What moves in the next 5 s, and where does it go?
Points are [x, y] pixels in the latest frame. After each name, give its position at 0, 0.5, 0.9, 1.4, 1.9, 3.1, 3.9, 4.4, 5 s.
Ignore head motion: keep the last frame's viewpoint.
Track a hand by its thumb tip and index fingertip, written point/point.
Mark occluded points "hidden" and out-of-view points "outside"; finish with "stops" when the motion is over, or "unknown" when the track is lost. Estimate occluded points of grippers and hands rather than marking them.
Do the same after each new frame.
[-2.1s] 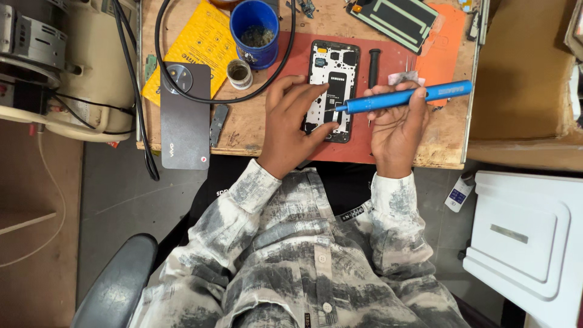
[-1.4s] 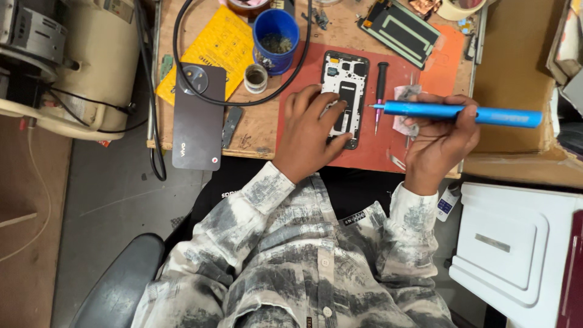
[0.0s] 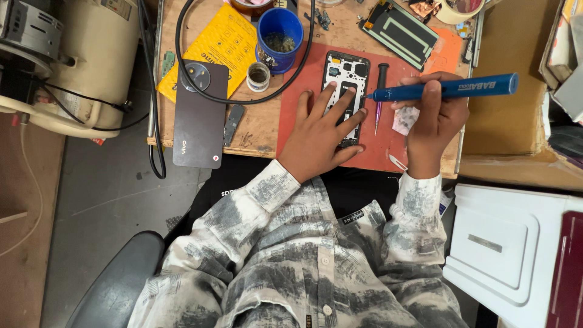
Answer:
blue electric screwdriver: [435, 90] [423, 67] [425, 70] [416, 69] [426, 68] [420, 77] [426, 71] [461, 88] [475, 108]
left hand: [361, 150]/[362, 112] [360, 150]/[362, 113] [359, 150]/[361, 113] [359, 150]/[361, 113] [359, 151]/[361, 113] [359, 151]/[360, 114] [359, 152]/[361, 114] [360, 135]/[359, 110] [363, 99]/[367, 91]
right hand: [436, 82]/[428, 79] [408, 60]/[404, 66] [413, 58]/[407, 72] [401, 62]/[392, 73] [409, 64]/[400, 63] [405, 72]/[426, 63] [415, 63]/[438, 53] [459, 79]/[489, 69] [480, 100]/[508, 93]

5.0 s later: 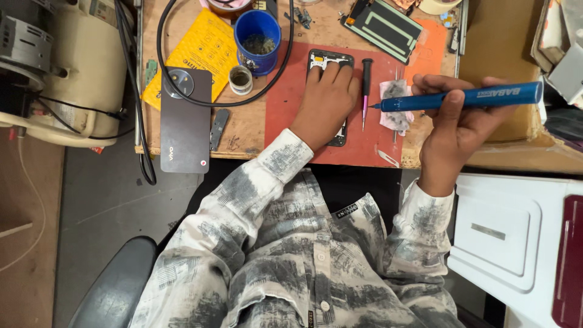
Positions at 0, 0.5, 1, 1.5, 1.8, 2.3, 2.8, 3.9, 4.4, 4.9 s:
blue electric screwdriver: [454, 99] [447, 105] [409, 97] [404, 95] [394, 101] [389, 95] [394, 89] [422, 94] [430, 97] [406, 117]
left hand: [345, 96]/[348, 88] [332, 98]/[349, 83] [331, 114]/[332, 104] [329, 114]/[331, 103] [328, 114]/[330, 102] [327, 113]/[329, 102] [327, 116]/[331, 106] [333, 120]/[335, 110] [298, 95]/[295, 88] [300, 97]/[299, 91]
right hand: [457, 91]/[487, 82] [449, 97]/[476, 87] [400, 89]/[428, 77] [390, 88]/[417, 77] [377, 96]/[404, 84] [375, 89]/[394, 83] [382, 84]/[401, 74] [425, 83]/[448, 73] [427, 87]/[456, 78] [397, 110]/[420, 99]

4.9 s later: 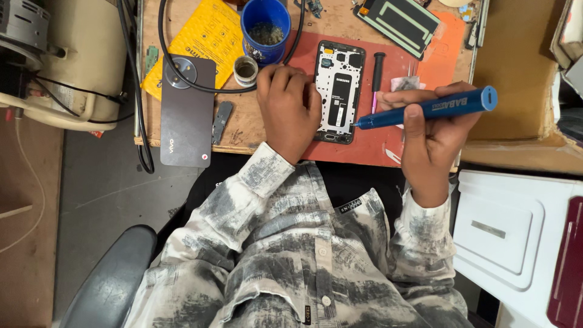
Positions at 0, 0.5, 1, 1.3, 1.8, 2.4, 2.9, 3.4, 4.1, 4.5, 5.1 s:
blue electric screwdriver: [423, 111] [411, 118] [414, 117] [410, 114] [407, 110] [415, 107] [445, 111] [477, 116] [421, 130] [423, 130] [397, 131]
left hand: [310, 86]/[309, 80] [310, 85]/[307, 81] [310, 85]/[306, 80] [310, 86]/[306, 80] [309, 86]/[306, 81] [338, 122]/[355, 100] [345, 128]/[355, 108] [365, 116]/[366, 107] [327, 122]/[327, 111] stops
right hand: [414, 103]/[439, 93] [397, 109]/[422, 103] [398, 105]/[424, 106] [392, 106]/[411, 104] [393, 100]/[411, 95] [402, 99]/[425, 92] [448, 97]/[470, 91] [483, 104]/[507, 102] [413, 120]/[436, 111] [415, 121]/[439, 114] [379, 124]/[401, 122]

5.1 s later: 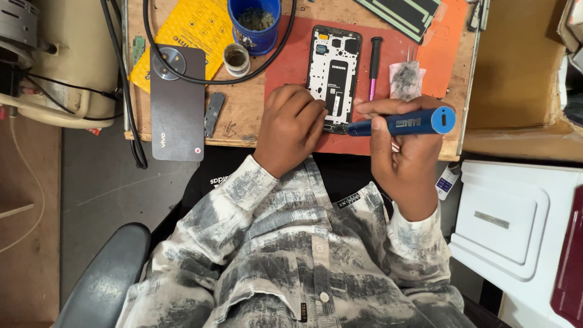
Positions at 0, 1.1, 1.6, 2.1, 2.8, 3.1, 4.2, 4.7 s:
blue electric screwdriver: [397, 125] [408, 120] [409, 119] [427, 122] [413, 121] [412, 121] [403, 129] [411, 126]
left hand: [324, 114]/[322, 106] [336, 143]/[333, 134] [335, 142]/[332, 134] [336, 138]/[336, 127] [334, 138]/[334, 130] [334, 139]/[334, 129] [335, 140]/[337, 129] [338, 142]/[338, 133]
right hand: [378, 118]/[401, 115] [394, 110]/[416, 109] [395, 112]/[418, 103] [415, 113]/[447, 104] [401, 109]/[429, 101] [399, 110]/[426, 105] [384, 119]/[407, 112] [396, 118]/[419, 114]

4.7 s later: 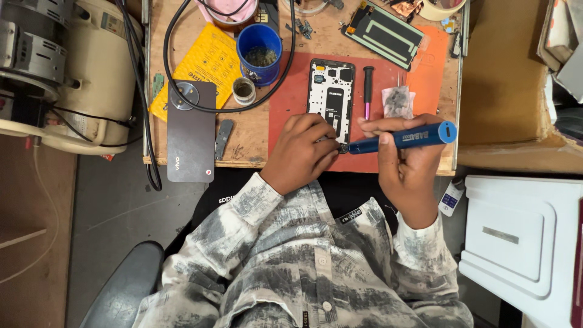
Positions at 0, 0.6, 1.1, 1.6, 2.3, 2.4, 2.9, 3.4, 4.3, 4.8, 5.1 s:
blue electric screwdriver: [399, 139] [403, 142] [422, 142] [399, 144] [375, 130] [372, 130] [359, 136] [352, 136] [343, 136] [347, 130] [346, 130]
left hand: [335, 157]/[335, 148] [334, 159]/[334, 150] [339, 154]/[335, 148] [299, 123]/[295, 117] [287, 132]/[287, 119] [287, 137]/[286, 129] [291, 142]/[288, 132] [291, 143]/[288, 132] [294, 149]/[297, 138] [301, 154]/[298, 141] [302, 154]/[298, 138]
right hand: [385, 132]/[405, 128] [392, 133]/[413, 130] [419, 131]/[444, 119] [389, 136]/[412, 133] [365, 124]/[385, 117] [364, 124]/[384, 112] [349, 130]/[368, 119] [340, 132]/[359, 122] [328, 130]/[328, 125] [334, 126]/[347, 116] [334, 125]/[348, 113]

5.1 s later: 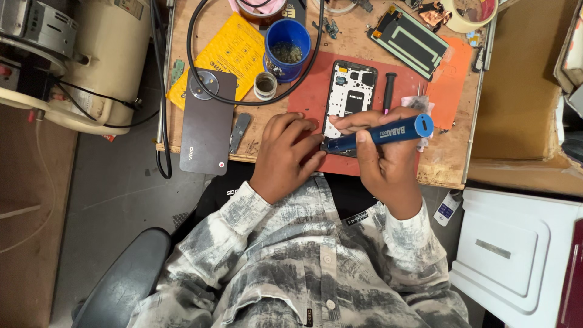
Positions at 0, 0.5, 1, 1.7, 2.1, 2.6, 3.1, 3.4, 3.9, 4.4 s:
blue electric screwdriver: [375, 136] [393, 135] [407, 136] [418, 130] [413, 90] [404, 32] [400, 26] [390, 24] [393, 11] [389, 10]
left hand: [321, 155]/[319, 139] [320, 156]/[319, 140] [319, 154]/[317, 142] [312, 138]/[312, 130] [312, 138]/[311, 128] [328, 154]/[329, 132] stops
right hand: [363, 129]/[380, 119] [391, 124]/[412, 116] [412, 124]/[430, 121] [413, 118]/[438, 114] [403, 79]/[432, 67] [394, 23]/[421, 10] [390, 14]/outside [379, 11]/outside outside [379, 1]/outside

